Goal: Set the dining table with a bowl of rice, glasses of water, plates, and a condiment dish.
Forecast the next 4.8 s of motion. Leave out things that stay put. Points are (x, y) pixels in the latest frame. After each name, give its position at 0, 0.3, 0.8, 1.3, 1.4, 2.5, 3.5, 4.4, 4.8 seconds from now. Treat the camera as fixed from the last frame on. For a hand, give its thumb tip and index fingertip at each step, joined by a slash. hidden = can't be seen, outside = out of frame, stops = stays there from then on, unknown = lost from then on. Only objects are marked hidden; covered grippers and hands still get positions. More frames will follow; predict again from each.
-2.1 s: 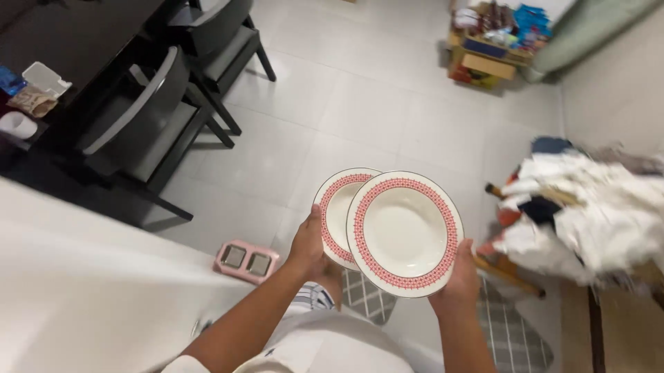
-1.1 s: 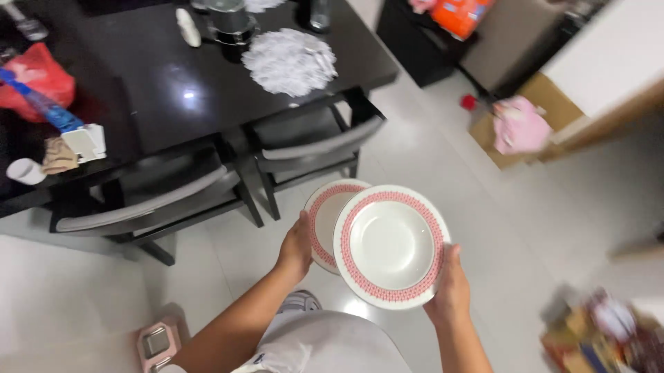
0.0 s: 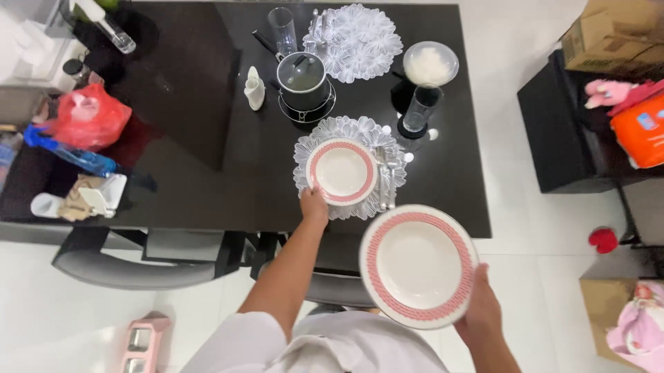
white deep plate with red patterned rim: (419, 266) (427, 263) (455, 265) (658, 300) outside outside outside outside (364, 27)
left hand: (316, 186)/(319, 188) (321, 184)/(324, 183) (332, 192)/(326, 199) (600, 246)/(601, 269) (629, 244)/(629, 264) outside outside (386, 10)/(379, 13) (390, 34)/(385, 41)
right hand: (485, 270)/(457, 264) (486, 270)/(456, 263) (502, 282)/(484, 272) outside outside outside outside outside (338, 14)/(340, 27)

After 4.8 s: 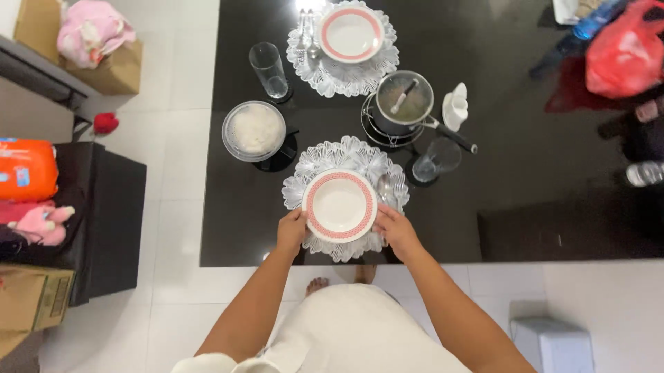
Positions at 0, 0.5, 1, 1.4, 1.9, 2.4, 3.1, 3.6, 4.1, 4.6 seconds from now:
left hand: (306, 211)/(312, 209) (303, 207)/(303, 208) (251, 274)/(252, 298) (102, 319)/(113, 341) (33, 209)/(43, 227) (56, 73)/(61, 84) outside outside outside outside
right hand: (377, 213)/(372, 207) (377, 211)/(373, 205) (277, 250)/(278, 249) (139, 304)/(149, 305) (102, 195)/(108, 196) (111, 64)/(120, 72) outside outside outside outside

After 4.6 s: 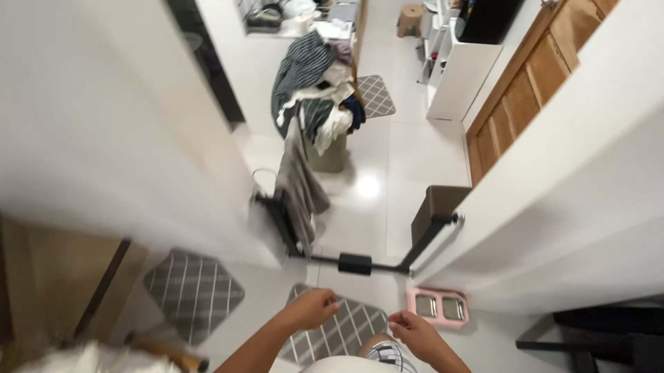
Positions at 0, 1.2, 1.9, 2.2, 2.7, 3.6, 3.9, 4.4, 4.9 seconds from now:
left hand: (338, 307)/(333, 304) (413, 23)/(411, 29) outside outside outside outside outside outside outside
right hand: (391, 325)/(389, 322) (430, 63)/(428, 69) outside outside outside outside outside outside outside

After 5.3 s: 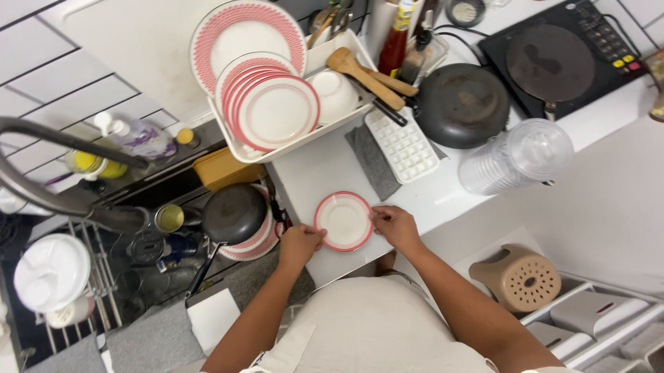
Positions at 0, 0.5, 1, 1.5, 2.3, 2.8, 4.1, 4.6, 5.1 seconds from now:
glass sauce bottle with black pour spout: (414, 59) (414, 59) (405, 69) (472, 17) (349, 275) (347, 271) (351, 289) stops
left hand: (324, 232)/(318, 236) (386, 198)/(377, 204) (384, 235)/(376, 241) (410, 198)/(398, 187) (368, 297)/(344, 274) (364, 285)/(351, 281) (368, 294)/(358, 291) (363, 295)/(353, 291) (364, 297)/(352, 288)
right hand: (372, 216)/(373, 210) (444, 100)/(444, 101) (398, 53)/(417, 35) outside (337, 221)/(340, 218) (354, 224)/(346, 210) (370, 281)/(360, 274) (364, 283)/(354, 275) (364, 273)/(356, 262)

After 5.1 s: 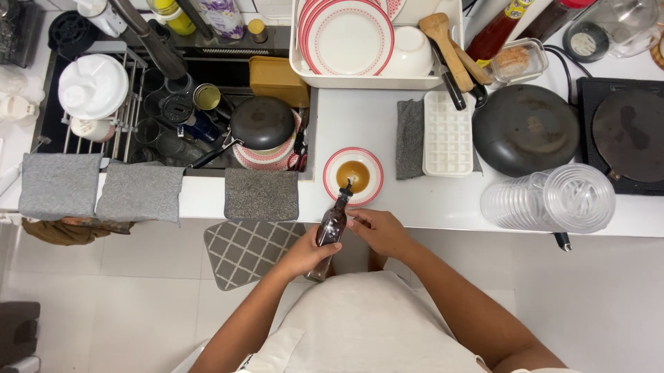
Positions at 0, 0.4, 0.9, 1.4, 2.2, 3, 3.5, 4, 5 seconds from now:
small red-rimmed condiment dish: (353, 176) (353, 176) (353, 176) (353, 176) (353, 176) (353, 176) (357, 176) (357, 175) (251, 200)
glass sauce bottle with black pour spout: (329, 233) (339, 215) (348, 186) (419, 165) (538, 47) (514, 60) (514, 54) (514, 54) hidden
left hand: (338, 247)/(332, 236) (349, 233)/(341, 211) (360, 207)/(349, 180) (426, 186)/(407, 143) (329, 163)/(327, 164) (323, 181)/(319, 184) (329, 183)/(330, 184) (329, 180)/(331, 179) (221, 217)/(224, 210)
right hand: (350, 224)/(348, 213) (362, 187)/(367, 171) (375, 137)/(378, 141) (428, 142)/(460, 161) (546, 24)/(565, 33) (512, 35)/(534, 41) (413, 131)/(414, 128) (381, 171)/(381, 168) (284, 175)/(282, 171)

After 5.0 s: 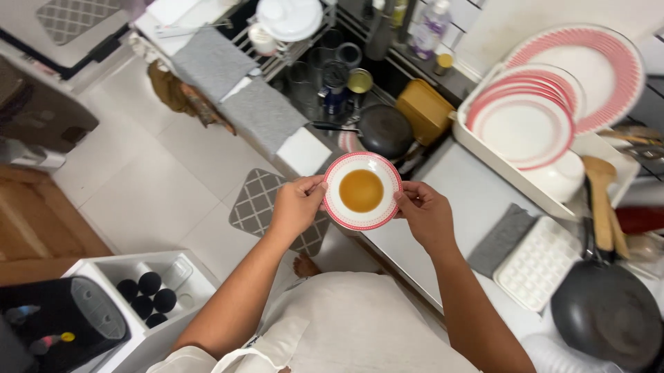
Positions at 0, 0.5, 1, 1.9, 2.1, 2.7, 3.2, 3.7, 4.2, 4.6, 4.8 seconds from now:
small red-rimmed condiment dish: (361, 191) (208, 153) (62, 72) outside outside outside outside outside outside outside outside
left hand: (326, 184)/(329, 179) (170, 157)/(180, 152) (31, 88)/(45, 88) outside outside outside outside outside outside outside outside
right hand: (397, 191)/(395, 186) (258, 146)/(257, 142) (118, 61)/(120, 61) outside outside outside outside outside outside outside outside

